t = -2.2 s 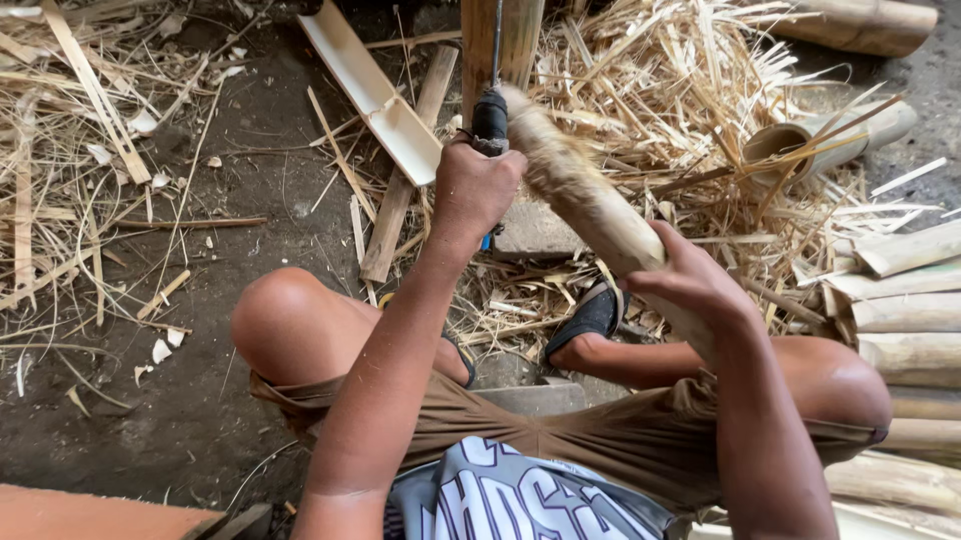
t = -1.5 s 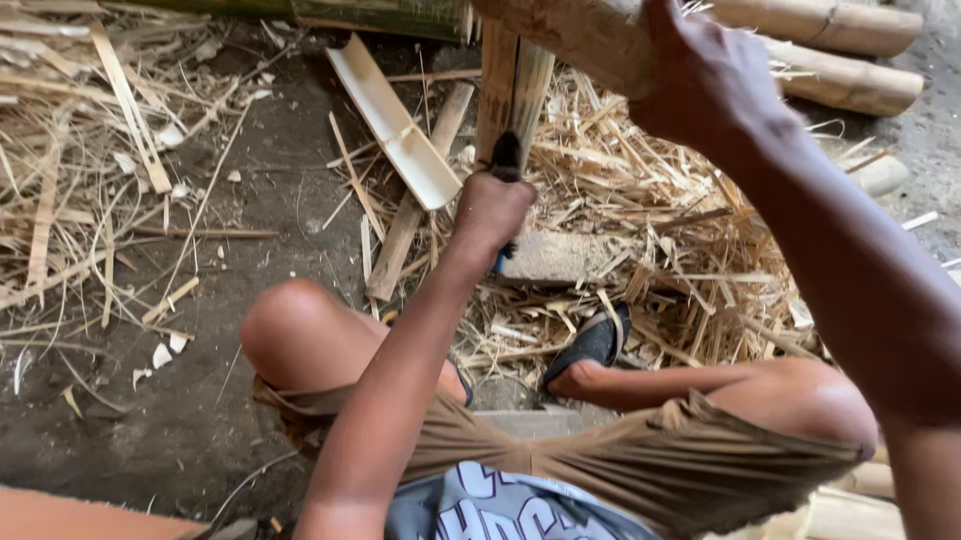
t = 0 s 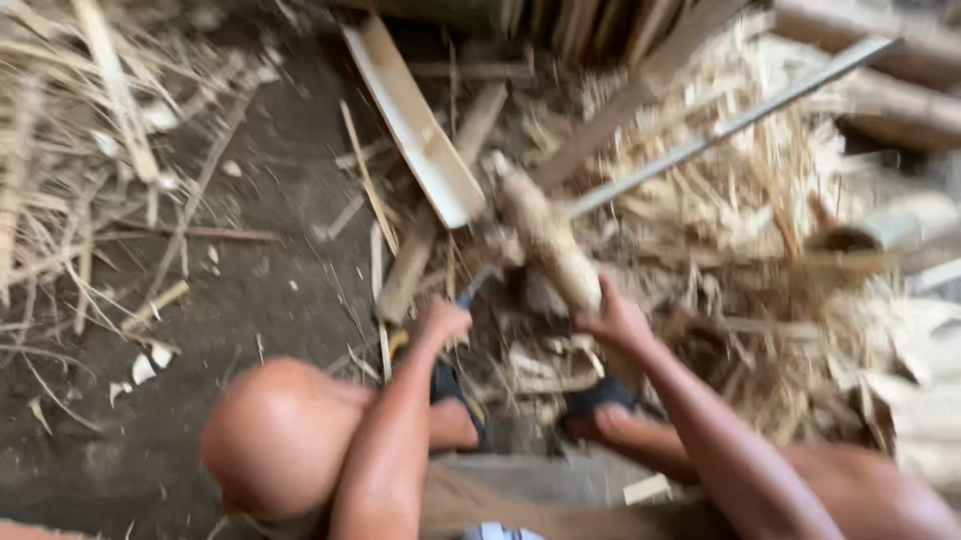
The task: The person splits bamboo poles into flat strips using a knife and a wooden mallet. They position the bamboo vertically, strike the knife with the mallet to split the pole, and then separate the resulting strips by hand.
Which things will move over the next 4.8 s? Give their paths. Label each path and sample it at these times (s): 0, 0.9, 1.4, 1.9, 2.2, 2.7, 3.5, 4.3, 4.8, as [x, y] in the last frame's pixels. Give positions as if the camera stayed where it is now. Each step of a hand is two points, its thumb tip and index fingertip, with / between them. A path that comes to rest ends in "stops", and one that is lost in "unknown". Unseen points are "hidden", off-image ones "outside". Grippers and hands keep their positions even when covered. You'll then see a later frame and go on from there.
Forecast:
wooden club mallet: [556, 252] [516, 335] [492, 363] [504, 367] stops
broad split bamboo slat with a node: [728, 127] [728, 127] [728, 127] [728, 127] [728, 127] [728, 127] [728, 127] [724, 157] [716, 176]
narrow split bamboo strip: [638, 93] [638, 93] [638, 93] [638, 93] [638, 93] [525, 153] [583, 184] [671, 132] [676, 147]
brown bamboo slat: [431, 218] [431, 218] [431, 218] [431, 218] [396, 175] [350, 95] [601, 132] [728, 71] [728, 82]
wide half-round bamboo piece: [416, 123] [416, 123] [395, 156] [350, 210] [324, 225] stops
left hand: [458, 317]/[449, 316] [460, 339]/[451, 337] [424, 240]/[414, 245] [292, 295]/[282, 293] [410, 317]/[377, 287] [392, 284]/[385, 285] [558, 284]/[531, 282] [624, 231]/[606, 223] [618, 248]/[602, 234]
right hand: [577, 321]/[599, 268] [528, 411]/[560, 380] [540, 429]/[555, 398] [486, 305]/[495, 305] [456, 279]/[457, 281] [455, 215]/[468, 225] [554, 294]/[548, 308] [627, 249]/[627, 263] [640, 259]/[638, 261]

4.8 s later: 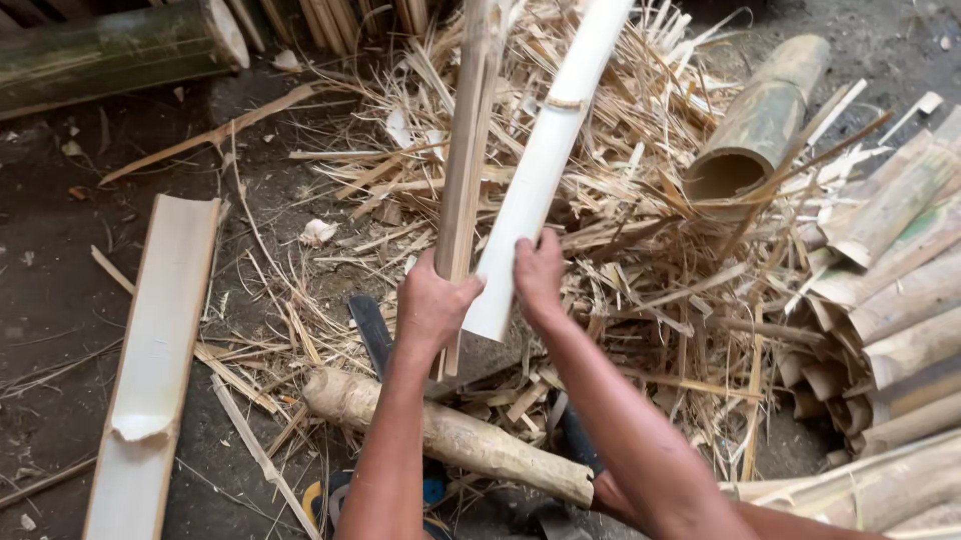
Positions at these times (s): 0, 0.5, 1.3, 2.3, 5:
machete knife with black and blue handle: [380, 357] [380, 357] [380, 357] [380, 357] [300, 477]
broad split bamboo slat with a node: [553, 143] [701, 236] outside hidden hidden
narrow split bamboo strip: [479, 150] [672, 219] outside hidden hidden
brown bamboo slat: [461, 150] [705, 221] outside hidden hidden
left hand: [482, 281]/[460, 260] [723, 288]/[654, 255] outside [269, 386]/[271, 381] outside
right hand: [522, 240]/[521, 238] [733, 260]/[723, 262] outside [375, 381]/[370, 381] unknown

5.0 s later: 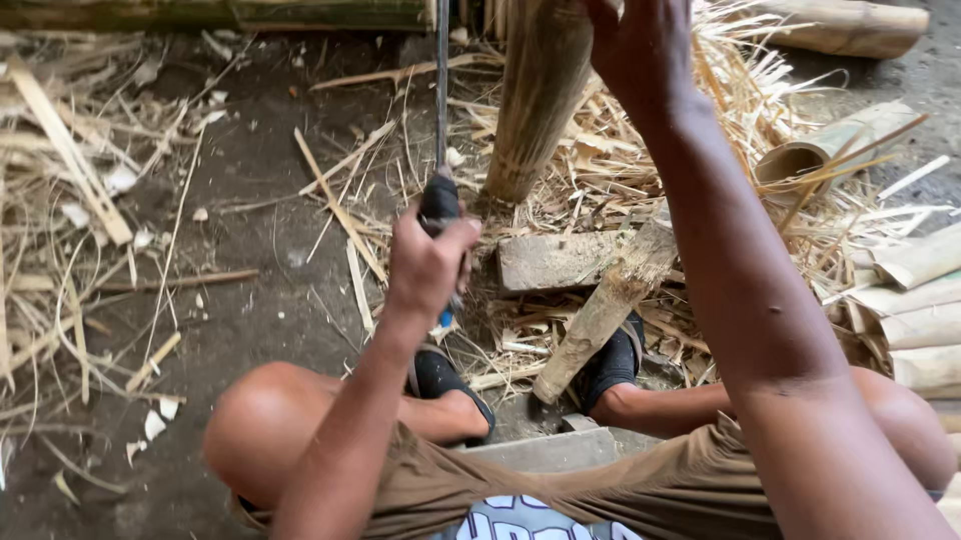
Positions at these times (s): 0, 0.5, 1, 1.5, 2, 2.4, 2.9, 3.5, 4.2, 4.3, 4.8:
machete knife with black and blue handle: [441, 168] [533, 158] [523, 167] [539, 175] [582, 171] [506, 126] [502, 158] [474, 156] [476, 193] [475, 208] [479, 230]
wooden club mallet: [604, 312] [604, 312] [604, 312] [621, 286] [633, 254] [866, 58] [683, 68] [553, 110] [534, 132] [534, 143] [526, 175]
wide half-round bamboo piece: hidden hidden [526, 75] [551, 136] [574, 94] [532, 24] [528, 64] [507, 116] [570, 77] [577, 74] [572, 114]
left hand: [474, 223]/[460, 219] [541, 251]/[523, 229] [534, 254]/[521, 234] [551, 234]/[541, 221] [584, 234]/[568, 220] [523, 197]/[510, 188] [521, 210]/[509, 209] [468, 213]/[460, 214] [468, 243]/[456, 240] [464, 242]/[455, 242] [470, 263]/[457, 263]

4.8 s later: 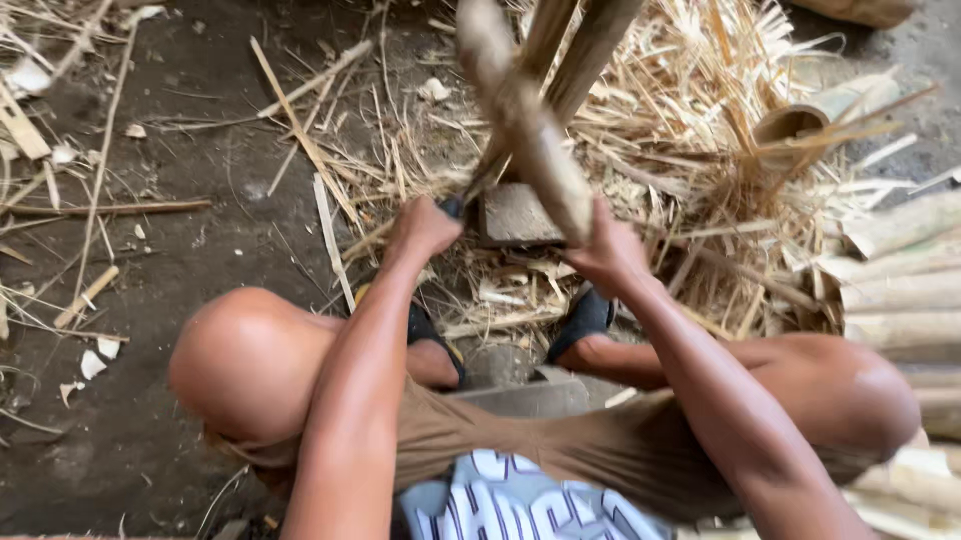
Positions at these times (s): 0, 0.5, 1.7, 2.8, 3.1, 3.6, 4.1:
machete knife with black and blue handle: [470, 187] [384, 161] [342, 247] stops
wooden club mallet: [529, 127] [503, 165] [384, 280] stops
wide half-round bamboo piece: [578, 60] [699, 98] [652, 82] [649, 96] [735, 190] [865, 515] [809, 516]
pale split bamboo strip: hidden [551, 57] [552, 57] [681, 108] [778, 286] [912, 531] outside
left hand: [454, 223]/[439, 221] [403, 210]/[388, 215] [525, 172]/[509, 166] [648, 259]/[591, 190] [668, 319]/[650, 246] [712, 487]/[723, 466] [739, 433]/[738, 424]
right hand: [574, 242]/[590, 194] [508, 272]/[528, 240] [620, 135]/[620, 139] [616, 182]/[631, 180] [685, 256]/[699, 251] [760, 490]/[767, 507] [749, 469]/[769, 474]

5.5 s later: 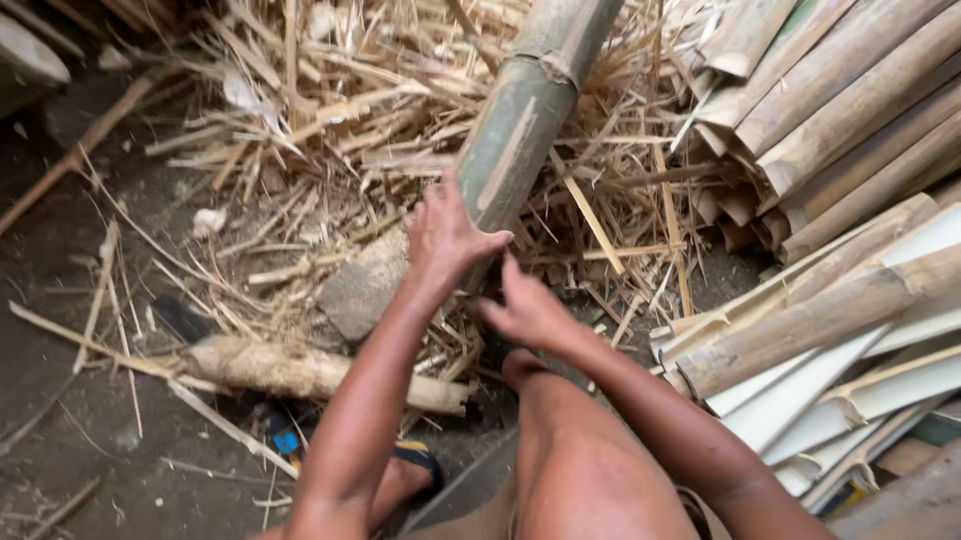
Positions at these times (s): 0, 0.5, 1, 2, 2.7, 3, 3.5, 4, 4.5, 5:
machete knife with black and blue handle: [203, 337] [203, 337] [203, 337] [203, 337] [237, 359] [303, 341] [274, 221] [164, 291] [243, 224] [213, 232]
hollow greenish bamboo tube: [529, 105] [458, 108] [17, 226] [12, 328] outside outside outside [52, 341] [91, 349] [82, 343]
left hand: [511, 249]/[448, 167] [438, 328]/[363, 282] outside outside outside outside [36, 310]/outside [133, 379]/[44, 353] [193, 389]/[139, 356] [188, 388]/[119, 350]
right hand: [481, 305]/[504, 240] [416, 218]/[438, 179] [169, 247]/[79, 136] [261, 319]/[250, 317] [252, 387]/[251, 372] [379, 343]/[345, 284] [372, 289]/[365, 241] [303, 335]/[301, 308] [326, 283]/[329, 266] [316, 292]/[316, 274]

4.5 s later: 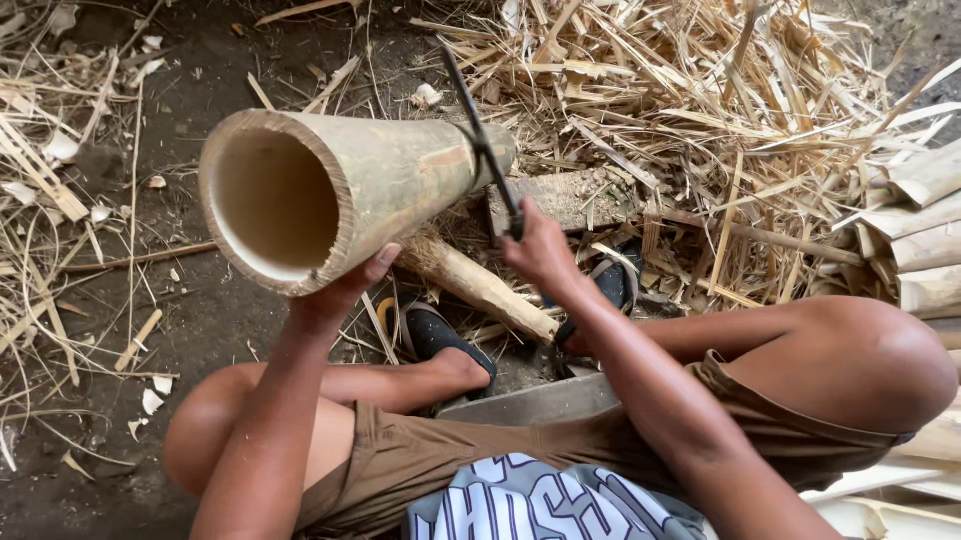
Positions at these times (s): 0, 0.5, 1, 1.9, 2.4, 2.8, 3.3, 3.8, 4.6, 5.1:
machete knife with black and blue handle: [488, 158] [477, 150] [468, 153] [435, 163] [491, 160] [505, 171] [466, 169] [431, 175] [430, 191] [494, 195]
hollow greenish bamboo tube: [383, 180] [387, 173] [387, 177] [366, 169] [368, 168] [350, 168] [349, 177] [340, 165] [338, 168] [346, 161]
left hand: [399, 253]/[376, 207] [400, 250]/[376, 194] [406, 259]/[378, 201] [392, 239]/[369, 206] [388, 235]/[363, 198] [372, 240]/[346, 200] [367, 223]/[325, 190] [362, 230]/[312, 192] [370, 224]/[318, 191] [368, 205]/[304, 170]
right hand: [503, 236]/[510, 224] [501, 237]/[509, 223] [495, 251]/[510, 232] [483, 263]/[493, 245] [500, 240]/[511, 219] [515, 241]/[521, 227] [486, 246]/[499, 228] [477, 261]/[485, 242] [469, 265]/[479, 245] [504, 254]/[513, 233]

